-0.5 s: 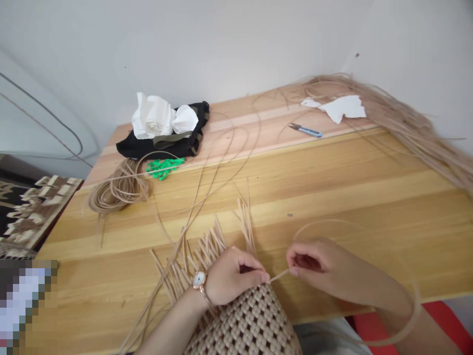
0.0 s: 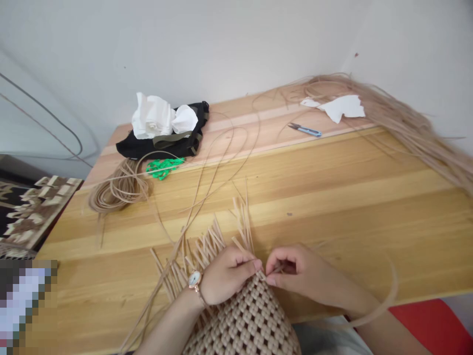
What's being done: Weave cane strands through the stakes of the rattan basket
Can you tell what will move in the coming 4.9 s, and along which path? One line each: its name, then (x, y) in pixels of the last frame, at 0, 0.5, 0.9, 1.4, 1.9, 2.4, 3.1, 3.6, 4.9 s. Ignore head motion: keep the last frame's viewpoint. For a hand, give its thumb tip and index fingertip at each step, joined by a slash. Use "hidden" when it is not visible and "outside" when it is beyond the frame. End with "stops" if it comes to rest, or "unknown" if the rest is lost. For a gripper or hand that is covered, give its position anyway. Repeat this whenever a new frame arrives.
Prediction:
woven rattan basket: (244, 318) (243, 316) (241, 314) (244, 318) (246, 322) (246, 322) (247, 324) (251, 328) (253, 326)
long thin cane strand: (393, 286) (405, 297) (424, 319) (443, 317) (446, 321) (442, 312) (439, 316) (283, 295) (283, 282)
left hand: (266, 261)/(259, 284) (259, 258)/(247, 282) (253, 255)/(248, 270) (243, 251)/(237, 268) (266, 269)/(265, 272) (269, 274)/(267, 277) (265, 259)/(260, 277) (275, 271)/(259, 287) (256, 262)/(267, 260)
right hand: (268, 281)/(269, 281) (263, 276)/(266, 276) (254, 265)/(253, 266) (263, 279)/(265, 280) (268, 285)/(274, 283) (276, 267)/(276, 271) (268, 285)/(270, 283) (284, 303)/(289, 305) (292, 281)/(285, 285)

